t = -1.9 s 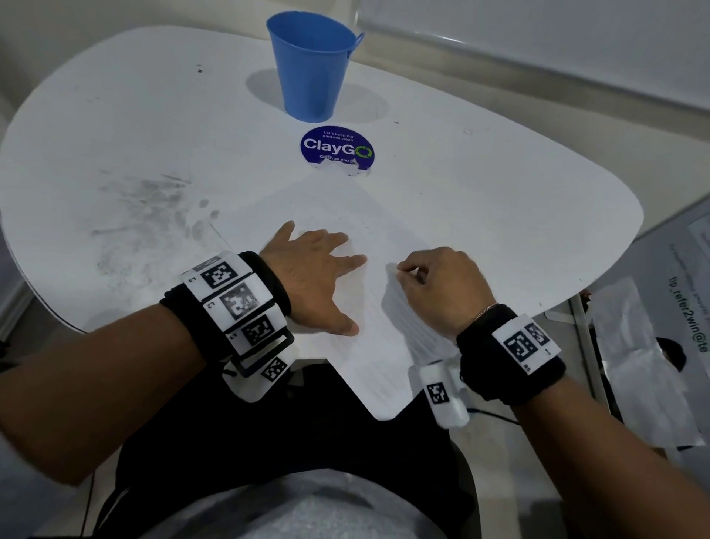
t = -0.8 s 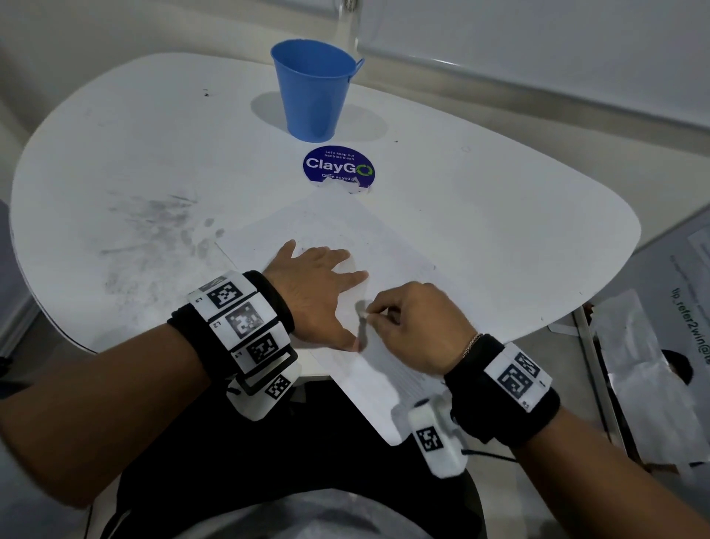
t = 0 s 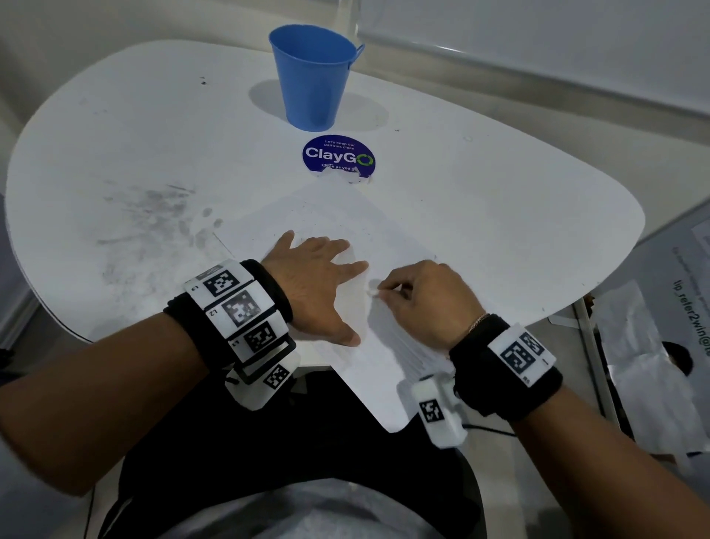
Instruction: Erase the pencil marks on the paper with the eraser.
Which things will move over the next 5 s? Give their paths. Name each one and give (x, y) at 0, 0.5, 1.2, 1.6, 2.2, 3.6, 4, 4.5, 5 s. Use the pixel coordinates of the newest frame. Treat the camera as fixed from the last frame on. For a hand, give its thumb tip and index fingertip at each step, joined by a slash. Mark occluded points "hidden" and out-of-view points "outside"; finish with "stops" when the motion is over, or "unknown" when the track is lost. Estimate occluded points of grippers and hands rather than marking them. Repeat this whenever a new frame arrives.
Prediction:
small white eraser: (374, 291) (371, 289) (376, 288) (384, 281) (374, 301) (359, 317) (358, 311) (403, 268) (389, 280)
right hand: (380, 285)/(373, 292) (379, 287)/(375, 294) (384, 284)/(376, 285) (391, 278)/(381, 278) (383, 295)/(374, 298) (367, 313)/(359, 321) (369, 304)/(359, 315) (410, 265)/(400, 269) (392, 277)/(386, 282)

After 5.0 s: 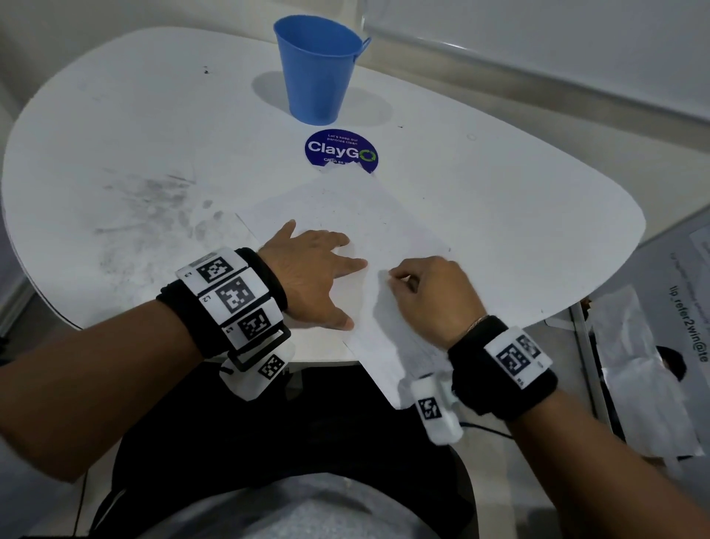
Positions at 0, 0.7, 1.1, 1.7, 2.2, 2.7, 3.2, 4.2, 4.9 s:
small white eraser: (389, 277) (396, 271) (371, 285) (400, 271) (397, 273) (400, 267) (402, 263) (385, 266) (382, 282)
white sheet of paper with pencil marks: (368, 279) (368, 279) (368, 279) (368, 279) (368, 279) (368, 279) (368, 279) (368, 279) (390, 279)
left hand: (358, 316)/(367, 253) (353, 322)/(368, 257) (350, 323)/(368, 258) (350, 322)/(369, 257) (350, 323)/(368, 258) (349, 322)/(368, 258) (348, 323)/(368, 258) (349, 322)/(369, 257) (340, 281)/(334, 217)
right hand: (392, 274)/(386, 279) (403, 270)/(393, 276) (377, 284)/(372, 293) (406, 268)/(399, 278) (408, 268)/(399, 276) (406, 266)/(397, 273) (412, 258)/(403, 265) (391, 263)/(382, 264) (392, 276)/(386, 281)

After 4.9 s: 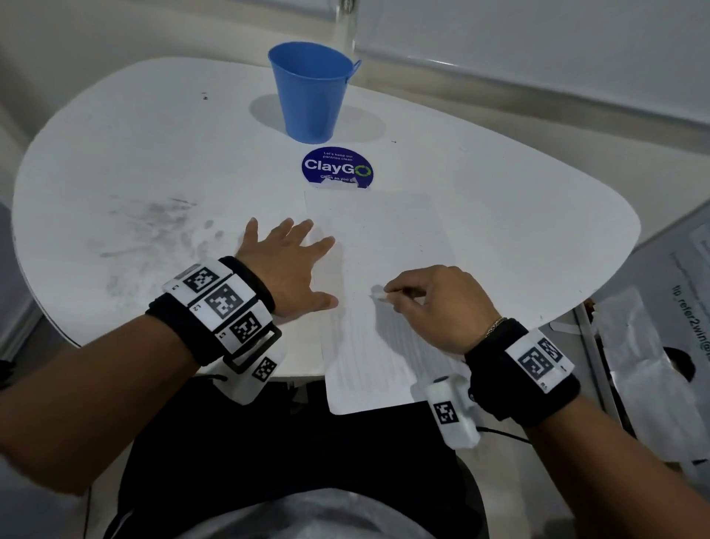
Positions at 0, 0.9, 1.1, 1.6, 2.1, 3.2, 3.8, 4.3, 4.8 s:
small white eraser: (380, 295) (398, 275) (399, 278) (386, 292) (356, 293) (363, 277) (321, 267) (328, 256) (321, 259)
white sheet of paper with pencil marks: (386, 291) (406, 283) (408, 282) (404, 305) (419, 324) (387, 282) stops
left hand: (339, 294)/(331, 232) (366, 270)/(364, 273) (371, 312)/(352, 286) (335, 325)/(346, 265) (335, 333)/(350, 264) (336, 312)/(350, 263) (311, 292)/(323, 244) stops
right hand: (390, 288)/(384, 293) (404, 273)/(399, 270) (406, 275)/(402, 274) (391, 284)/(387, 288) (365, 289)/(361, 294) (367, 275)/(362, 278) (326, 263)/(318, 266) (332, 253)/(328, 260) (328, 255)/(321, 260)

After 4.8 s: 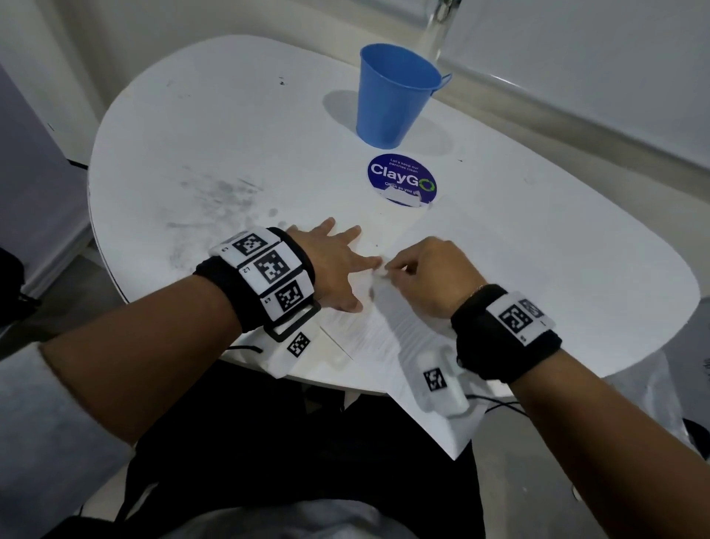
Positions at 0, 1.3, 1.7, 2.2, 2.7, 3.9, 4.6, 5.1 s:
small white eraser: (380, 271) (371, 285) (395, 268) (379, 277) (359, 298) (368, 283) (346, 317) (369, 290)
left hand: (361, 304)/(379, 252) (361, 306)/(378, 254) (363, 302)/(378, 251) (363, 303)/(378, 250) (362, 308)/(381, 251) (332, 313)/(373, 255) stops
right hand: (389, 268)/(380, 272) (378, 284)/(372, 292) (400, 265)/(393, 270) (389, 273)/(380, 279) (369, 296)/(358, 308) (375, 280)/(363, 280) (355, 317)/(346, 327) (372, 287)/(363, 292)

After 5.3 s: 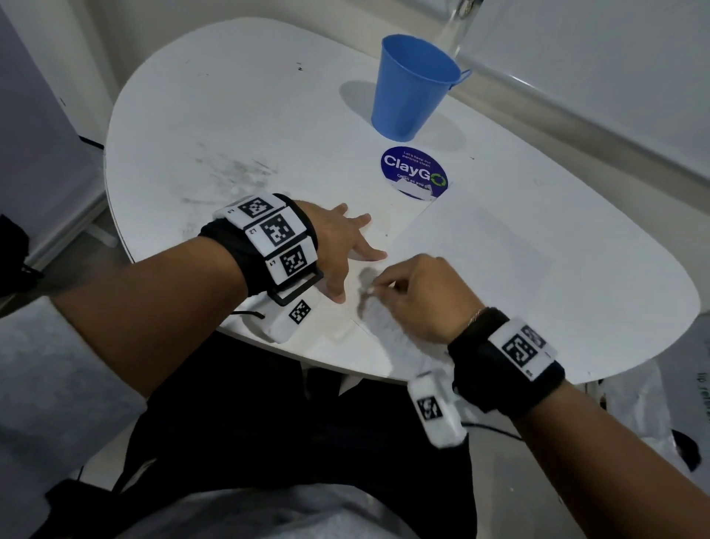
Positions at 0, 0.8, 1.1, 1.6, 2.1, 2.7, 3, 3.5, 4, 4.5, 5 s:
small white eraser: (368, 289) (386, 302) (388, 304) (365, 322) (400, 295) (398, 295) (405, 291) (366, 319) (396, 299) (403, 301) (404, 300)
left hand: (338, 294)/(384, 246) (351, 310)/(397, 270) (350, 309)/(398, 273) (346, 311)/(396, 275) (350, 309)/(397, 272) (350, 310)/(397, 272) (350, 309)/(397, 272) (351, 310)/(398, 273) (348, 311)/(397, 272) (351, 310)/(398, 272) (344, 308)/(398, 273)
right hand: (377, 285)/(367, 290) (394, 302)/(388, 302) (399, 302)/(390, 297) (376, 321)/(363, 316) (404, 295)/(395, 296) (403, 292)/(395, 297) (412, 288)/(404, 290) (376, 320)/(362, 321) (399, 297)/(392, 306) (412, 298)/(404, 301) (414, 299)/(407, 308)

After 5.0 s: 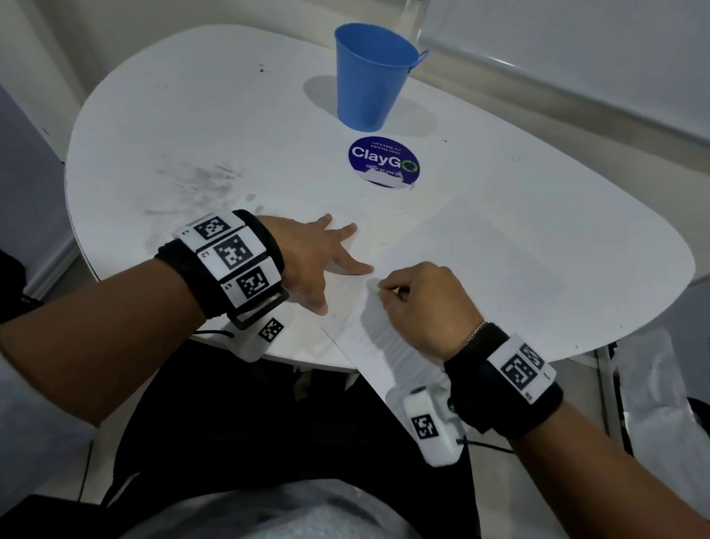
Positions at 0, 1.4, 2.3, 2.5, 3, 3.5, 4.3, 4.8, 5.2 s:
small white eraser: (376, 289) (339, 321) (358, 299) (333, 320) (369, 301) (371, 301) (345, 323) (360, 311) (338, 330)
right hand: (386, 287)/(380, 297) (345, 320)/(332, 317) (368, 295)/(355, 298) (346, 317)/(334, 321) (373, 296)/(367, 307) (381, 297)/(373, 300) (352, 323)/(347, 331) (368, 306)/(360, 313) (348, 326)/(336, 329)

